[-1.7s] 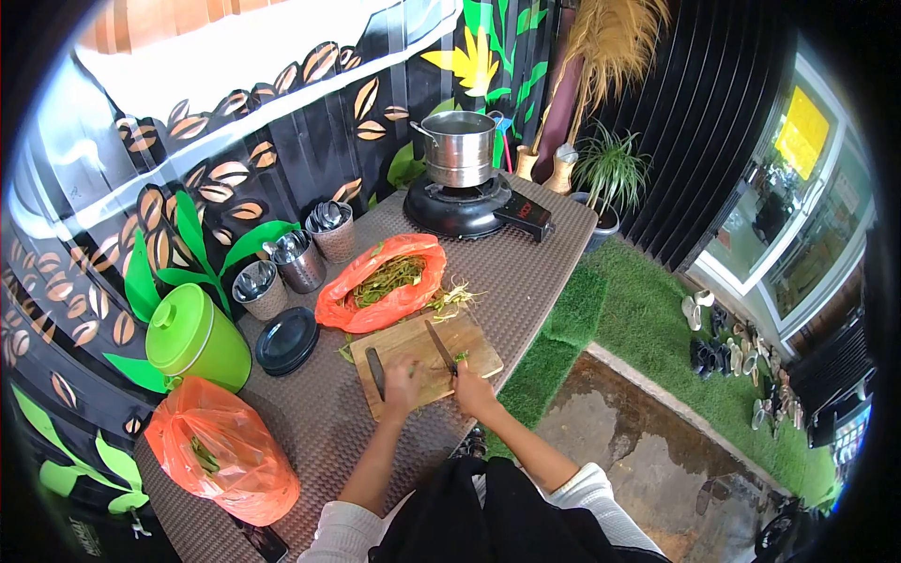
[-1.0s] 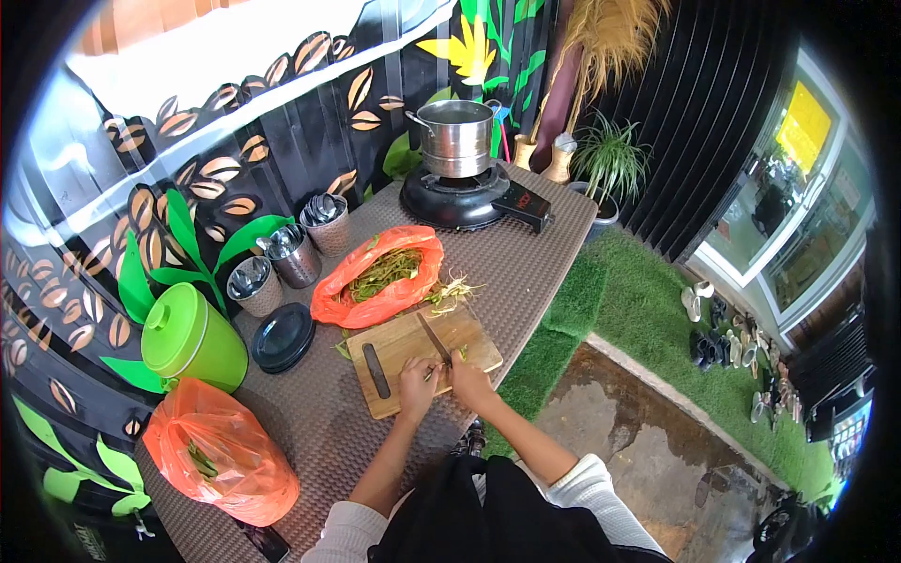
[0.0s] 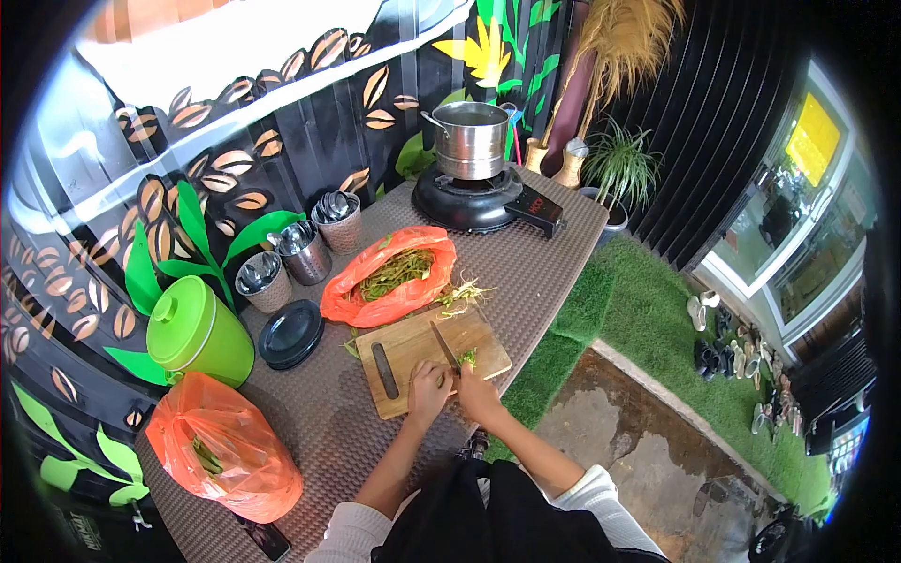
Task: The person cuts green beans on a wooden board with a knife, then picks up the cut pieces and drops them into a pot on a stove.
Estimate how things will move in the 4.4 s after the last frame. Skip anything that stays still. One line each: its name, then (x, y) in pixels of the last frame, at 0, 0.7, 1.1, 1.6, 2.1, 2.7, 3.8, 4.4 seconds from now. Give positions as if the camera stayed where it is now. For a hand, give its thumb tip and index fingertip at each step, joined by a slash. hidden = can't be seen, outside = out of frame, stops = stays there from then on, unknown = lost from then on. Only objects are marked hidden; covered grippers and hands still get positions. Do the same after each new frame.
right hand: (461, 380)/(467, 372) (458, 379)/(463, 371) (459, 379)/(467, 371) (467, 385)/(478, 383) (459, 390)/(471, 386) (458, 379)/(469, 375) (451, 388)/(463, 387) (451, 394)/(463, 392)

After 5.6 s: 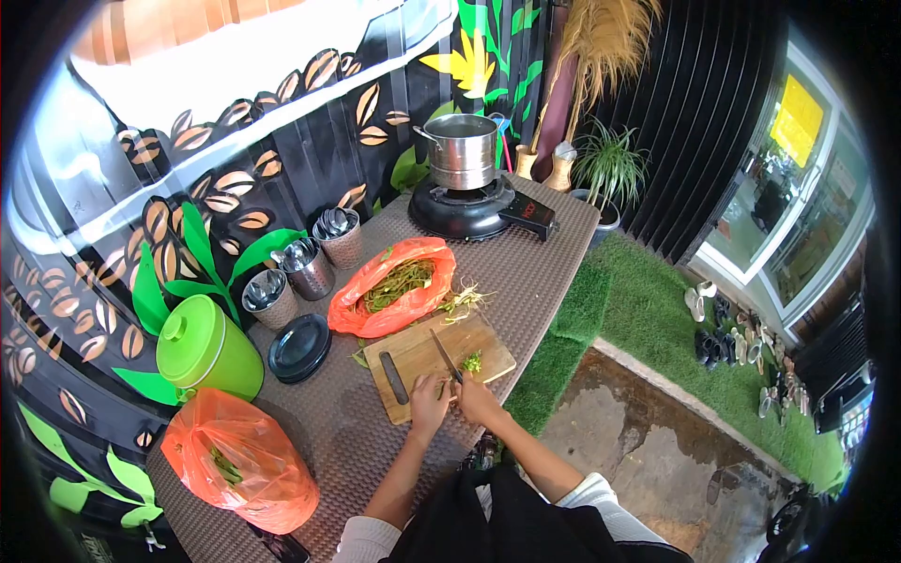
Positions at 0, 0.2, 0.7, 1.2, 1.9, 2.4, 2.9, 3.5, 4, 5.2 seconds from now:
right hand: (456, 384)/(466, 369) (453, 393)/(464, 385) (452, 390)/(465, 375) (453, 387)/(462, 378) (448, 394)/(461, 384) (449, 390)/(462, 378) (451, 391)/(461, 384) (453, 394)/(465, 383) (450, 392)/(461, 386) (446, 394)/(457, 390)

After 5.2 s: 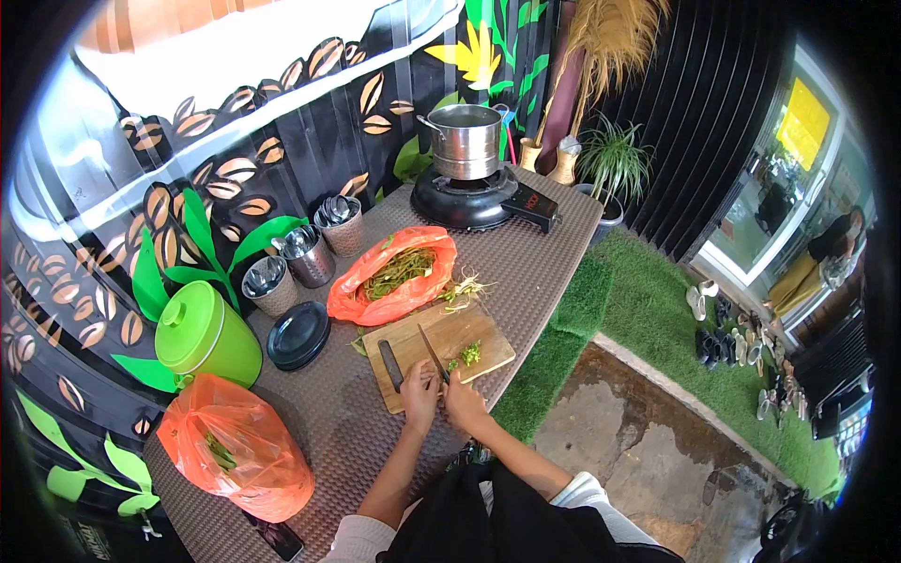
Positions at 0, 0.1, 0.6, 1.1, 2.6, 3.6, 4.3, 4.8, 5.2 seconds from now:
kitchen knife with black handle: (436, 360) (438, 362) (445, 359) (464, 358) hidden (479, 313) (494, 98) stops
pile of chopped green pieces: (470, 355) (470, 355) (470, 355) (470, 355) (464, 358) (467, 311) (482, 105) (491, 114) (491, 114)
left hand: (434, 372)/(429, 357) (434, 372)/(428, 358) (435, 369)/(429, 358) (451, 362)/(448, 356) (460, 371)/(452, 348) (471, 315)/(471, 299) (473, 95)/(475, 89) (475, 103)/(471, 96) (479, 108)/(479, 104)
right hand: (444, 383)/(456, 380) (445, 384)/(456, 380) (453, 381)/(465, 373) (472, 375)/(477, 381) unknown

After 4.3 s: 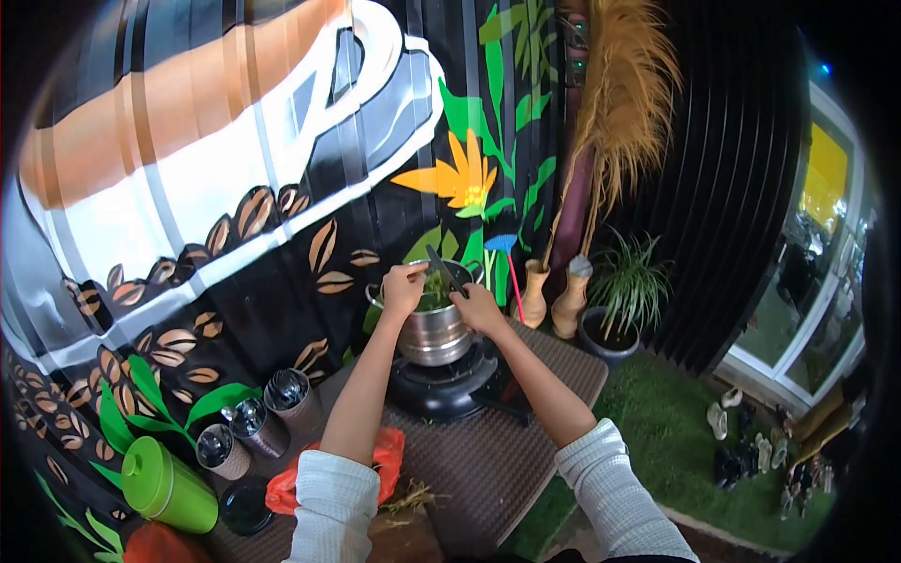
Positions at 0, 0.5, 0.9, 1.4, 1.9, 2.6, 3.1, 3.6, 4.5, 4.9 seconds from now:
kitchen knife with black handle: (449, 276) (452, 277) (455, 276) (458, 277) (466, 331) (417, 560) outside outside outside outside
left hand: (422, 272)/(424, 262) (434, 271)/(431, 259) (437, 281)/(439, 273) (445, 286)/(446, 279) (432, 335)/(425, 331) (375, 560)/(373, 552) outside outside/(376, 559) outside/(371, 559) outside
right hand: (452, 290)/(458, 298) (459, 288)/(462, 297) (463, 287)/(466, 298) (467, 289)/(466, 302) (478, 350)/(474, 364) outside outside outside outside outside

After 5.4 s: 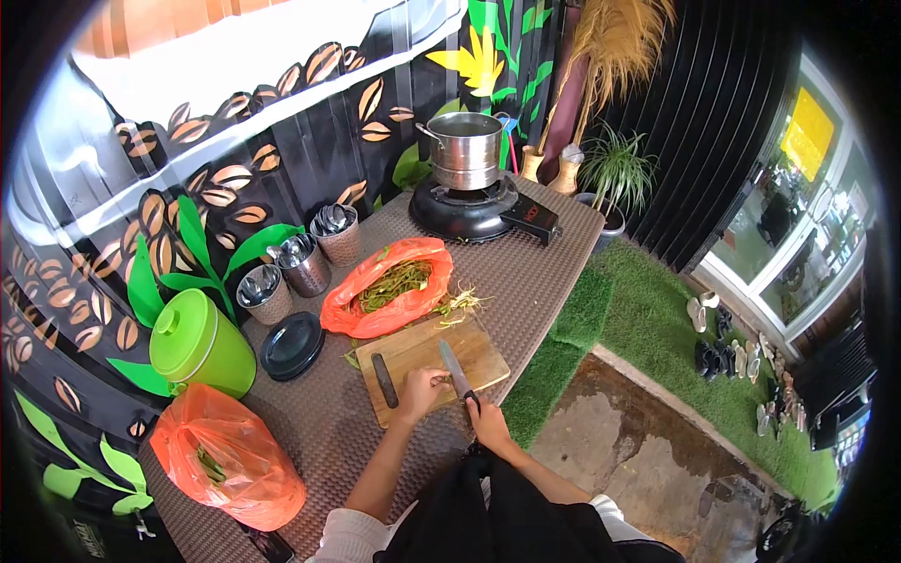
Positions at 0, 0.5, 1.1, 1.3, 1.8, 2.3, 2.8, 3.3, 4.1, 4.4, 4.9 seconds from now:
kitchen knife with black handle: (459, 376) (457, 374) (505, 173) (502, 110) (493, 112) (491, 109) (493, 108) (498, 119) (442, 247) (433, 247) (430, 232)
left hand: (448, 380)/(448, 371) (449, 373)/(450, 367) (490, 170)/(492, 165) (486, 108)/(487, 104) (480, 119)/(481, 115) (484, 111)/(483, 102) (474, 118)/(471, 114) (471, 131)/(466, 125) (401, 283)/(398, 279) (404, 275)/(407, 257) (403, 267)/(402, 258)
right hand: (469, 397)/(476, 403) (473, 393)/(475, 409) (524, 186)/(523, 207) (514, 120)/(516, 137) (499, 115)/(503, 130) (498, 114)/(502, 129) (500, 113)/(503, 127) (502, 134)/(499, 144) (456, 259)/(456, 267) (442, 255)/(448, 268) (441, 241)/(448, 254)

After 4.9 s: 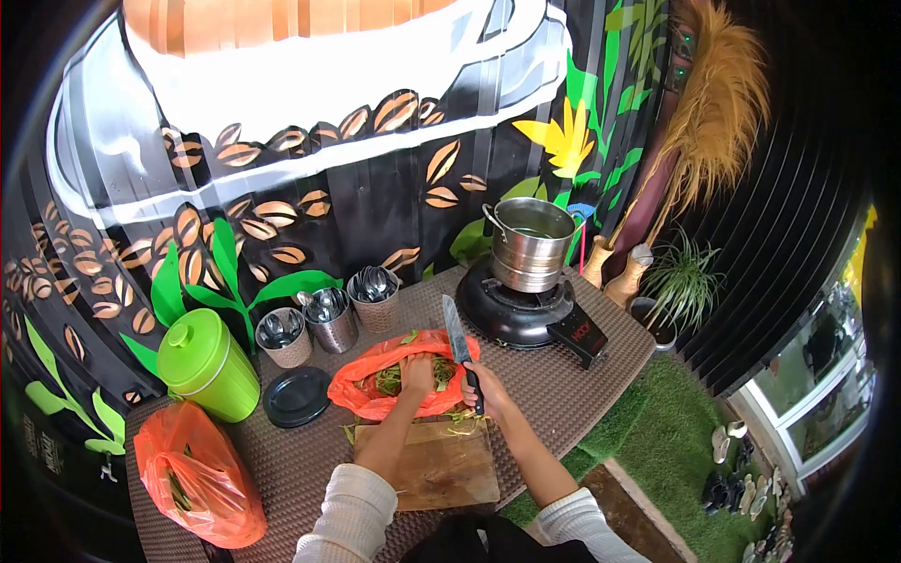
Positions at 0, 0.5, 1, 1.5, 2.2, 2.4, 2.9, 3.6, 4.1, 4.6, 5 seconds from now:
kitchen knife with black handle: (460, 345) (456, 348) (463, 355) (463, 361) (473, 461) (467, 481) (463, 508) (458, 509) (451, 491) (478, 510) (468, 513)
long leafy green stalk: hidden hidden hidden (407, 400) (383, 511) (392, 519) (396, 525) (376, 520) stops
pale root end of stalk: hidden hidden hidden hidden hidden hidden (465, 466) (463, 463) (463, 463) (457, 461) (467, 424)
left hand: (428, 361)/(429, 351) (417, 366)/(421, 359) (426, 366)/(426, 361) (417, 378)/(413, 374) (436, 466)/(433, 458) (438, 474)/(436, 464) (436, 477)/(435, 472) (434, 476)/(435, 472) (432, 477)/(434, 473) (453, 459)/(452, 452) (462, 416)/(462, 412)
right hand: (469, 359)/(472, 375) (462, 362)/(465, 371) (471, 374)/(470, 380) (470, 379)/(469, 385) (482, 479)/(477, 482) (479, 505)/(480, 505) (467, 529)/(478, 526) (463, 532)/(475, 536) (454, 515)/(468, 516) (480, 535)/(488, 537) (475, 539)/(482, 542)

